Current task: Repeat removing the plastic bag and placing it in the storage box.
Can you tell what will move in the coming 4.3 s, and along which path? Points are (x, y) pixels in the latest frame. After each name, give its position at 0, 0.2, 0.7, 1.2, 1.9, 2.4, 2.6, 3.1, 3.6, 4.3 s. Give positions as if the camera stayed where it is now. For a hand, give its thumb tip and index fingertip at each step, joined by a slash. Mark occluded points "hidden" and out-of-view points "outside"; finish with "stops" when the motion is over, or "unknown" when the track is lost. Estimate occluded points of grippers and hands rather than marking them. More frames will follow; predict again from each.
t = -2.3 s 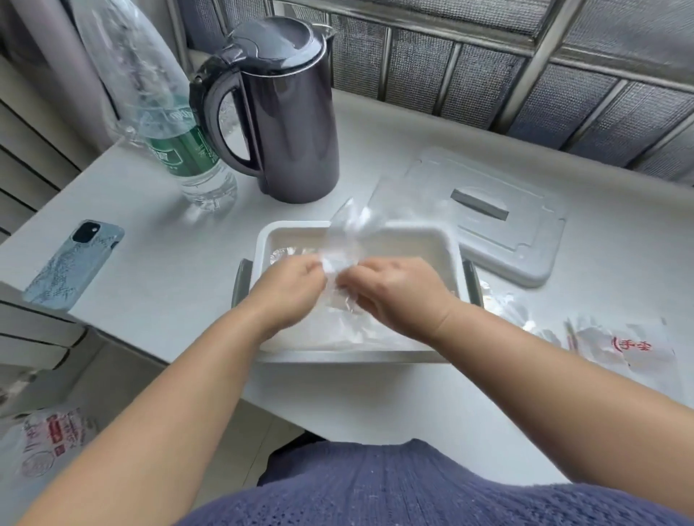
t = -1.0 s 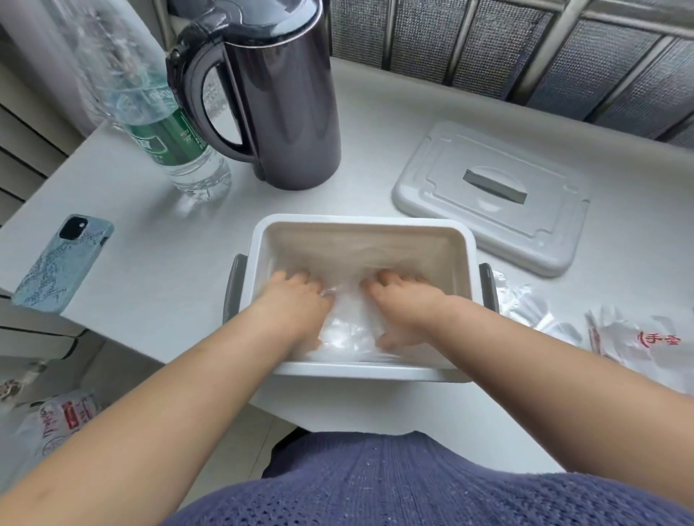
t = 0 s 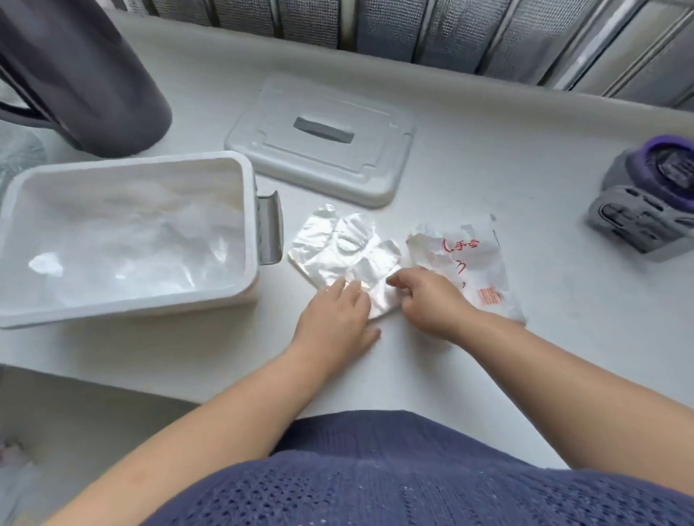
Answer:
stack of clear plastic gloves: (347, 258) (346, 257) (344, 243) (359, 258) (280, 276) stops
clear plastic glove: hidden hidden (377, 282) (339, 237) (75, 149) (10, 103) (104, 252) (124, 262) (129, 266) hidden
clear plastic glove: hidden hidden (362, 278) (321, 226) (185, 162) (12, 174) outside (9, 170) (113, 151) (144, 190)
left hand: (355, 333)/(341, 322) (337, 316)/(342, 318) (366, 277)/(360, 289) (314, 205)/(308, 224) (49, 150)/(98, 179) outside outside outside outside outside
right hand: (404, 291)/(385, 277) (414, 295)/(391, 281) (391, 248)/(380, 238) (381, 268)/(383, 280) (141, 202)/(167, 216) (76, 163)/(98, 171) (135, 266)/(148, 273) (161, 273)/(184, 260) (50, 156)/(124, 142) (92, 214)/(164, 179)

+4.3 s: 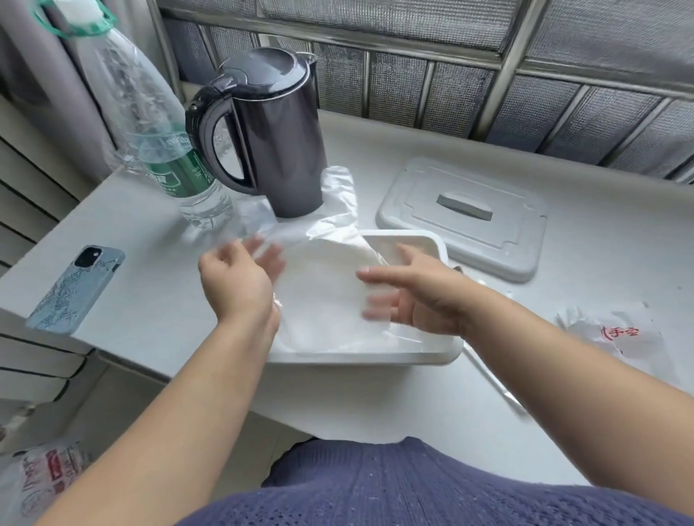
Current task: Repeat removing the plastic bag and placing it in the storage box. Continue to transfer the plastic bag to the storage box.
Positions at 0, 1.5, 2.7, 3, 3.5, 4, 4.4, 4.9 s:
stack of clear plastic gloves: (493, 363) (493, 363) (493, 363) (533, 346) (483, 395) stops
clear plastic glove: (320, 249) (292, 301) (292, 301) (292, 301) (292, 301) hidden hidden hidden
clear plastic glove: hidden hidden (539, 337) (551, 324) (498, 301) (405, 238) (315, 318) (323, 320)
clear plastic glove: hidden hidden (509, 330) (515, 311) (453, 287) (300, 246) (231, 232) (274, 227)
left hand: (228, 241)/(238, 237) (443, 276)/(437, 261) (552, 340)/(536, 351) (571, 297)/(549, 309) (528, 273)/(489, 291) (217, 210)/(230, 236) (138, 225)/(160, 245) (214, 193)/(238, 212)
right hand: (350, 280)/(368, 248) (477, 262)/(470, 255) (572, 328)/(571, 320) (546, 343)/(552, 341) (471, 313)/(463, 310) (401, 218)/(393, 225) (316, 326)/(293, 324) (340, 317)/(329, 295)

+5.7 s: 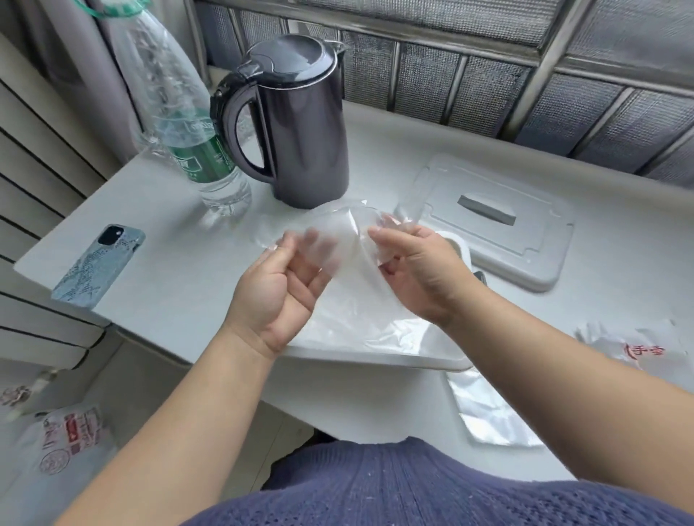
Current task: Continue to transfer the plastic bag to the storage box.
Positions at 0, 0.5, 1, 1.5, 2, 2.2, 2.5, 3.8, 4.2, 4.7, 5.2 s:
clear plastic glove: (342, 255) (362, 316) (360, 322) (315, 293) (315, 293) (315, 293) (315, 293) (315, 293) hidden hidden hidden
clear plastic glove: hidden hidden hidden hidden (487, 363) (487, 363) (511, 377) (491, 231) (358, 236) (369, 307) (366, 320)
left hand: (296, 228)/(307, 225) (355, 290)/(358, 283) (351, 338)/(328, 316) (439, 285)/(436, 276) (480, 411)/(470, 394) (489, 409)/(476, 400) (517, 392)/(516, 389) (537, 248)/(496, 268) (349, 231)/(340, 238) (351, 289)/(366, 288) (365, 343)/(356, 306)
right hand: (363, 232)/(374, 221) (362, 279)/(382, 240) (392, 335)/(390, 308) (483, 261)/(477, 255) (522, 421)/(513, 384) (537, 416)/(527, 392) (554, 402)/(544, 387) (513, 310)/(516, 286) (442, 257)/(435, 261) (417, 285)/(406, 290) (376, 323)/(382, 289)

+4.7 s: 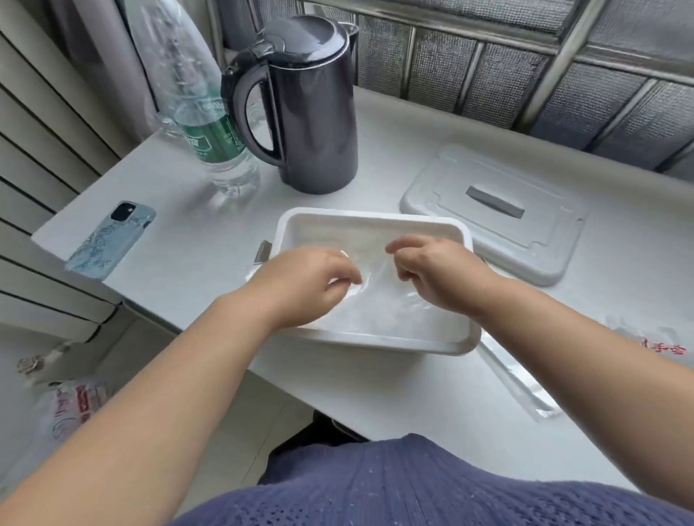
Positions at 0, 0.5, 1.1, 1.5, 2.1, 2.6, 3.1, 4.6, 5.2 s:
clear plastic glove: (369, 291) (366, 305) (316, 283) (316, 283) (316, 283) hidden hidden hidden hidden
clear plastic glove: hidden hidden hidden (534, 339) (511, 288) (370, 226) (359, 281) (371, 303) (351, 296)
left hand: (350, 270)/(366, 271) (363, 326)/(357, 291) (445, 271)/(430, 278) (498, 303)/(464, 291) (488, 284)/(486, 251) (348, 233)/(341, 223) (281, 230)/(268, 183) (351, 318)/(359, 286) (512, 325)/(516, 312)
right hand: (417, 270)/(406, 275) (375, 308)/(384, 275) (510, 282)/(502, 277) (527, 361)/(527, 371) (518, 218)/(476, 231) (385, 252)/(402, 209) (410, 270)/(408, 243) (392, 320)/(388, 280) (535, 306)/(524, 290)

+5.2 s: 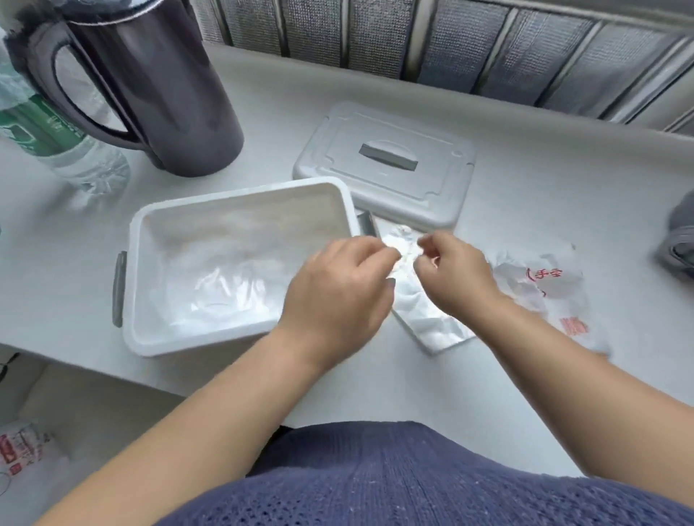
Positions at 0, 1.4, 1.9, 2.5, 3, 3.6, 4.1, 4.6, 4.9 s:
stack of clear plastic gloves: (425, 304) (425, 304) (425, 304) (425, 304) (425, 304) (425, 304) (425, 293) (441, 305) (452, 276)
clear plastic glove: (423, 298) (460, 327) (486, 296) (275, 243) (243, 275) (261, 283) (240, 276) stops
clear plastic glove: hidden hidden hidden hidden hidden hidden hidden (447, 335) (462, 316)
left hand: (386, 282)/(392, 268) (448, 325)/(433, 337) (453, 241)/(446, 260) (227, 249)/(166, 181) (168, 227)/(167, 193) (241, 290)/(248, 269) (427, 324)/(433, 319) (412, 341)/(413, 342) (450, 306)/(461, 321)
right hand: (424, 257)/(416, 243) (454, 321)/(445, 286) (438, 301)/(439, 280) (305, 252)/(295, 264) (286, 254)/(273, 267) (283, 262)/(286, 271) (447, 329)/(431, 299) (470, 316)/(460, 299) (465, 298)/(455, 292)

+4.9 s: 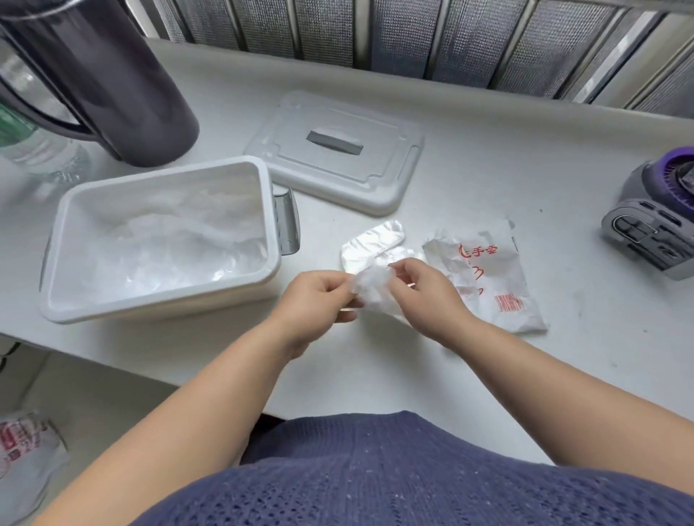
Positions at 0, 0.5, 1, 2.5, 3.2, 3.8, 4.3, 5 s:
stack of clear plastic gloves: (375, 252) (388, 308) (344, 316) stops
clear plastic glove: (374, 287) (373, 264) (220, 190) (150, 251) (194, 272) (156, 252) stops
left hand: (366, 278)/(375, 292) (353, 222)/(361, 250) (171, 167)/(173, 169) (69, 215)/(63, 203) (184, 277)/(197, 254) (258, 242)/(257, 263) (297, 264)/(306, 255) (322, 259)/(328, 244)
right hand: (387, 272)/(380, 268) (386, 274)/(391, 287) (244, 254)/(259, 203) (228, 231)/(211, 238) (227, 263)/(225, 247) (335, 321)/(343, 313) (334, 264)/(346, 274) (348, 249)/(348, 263)

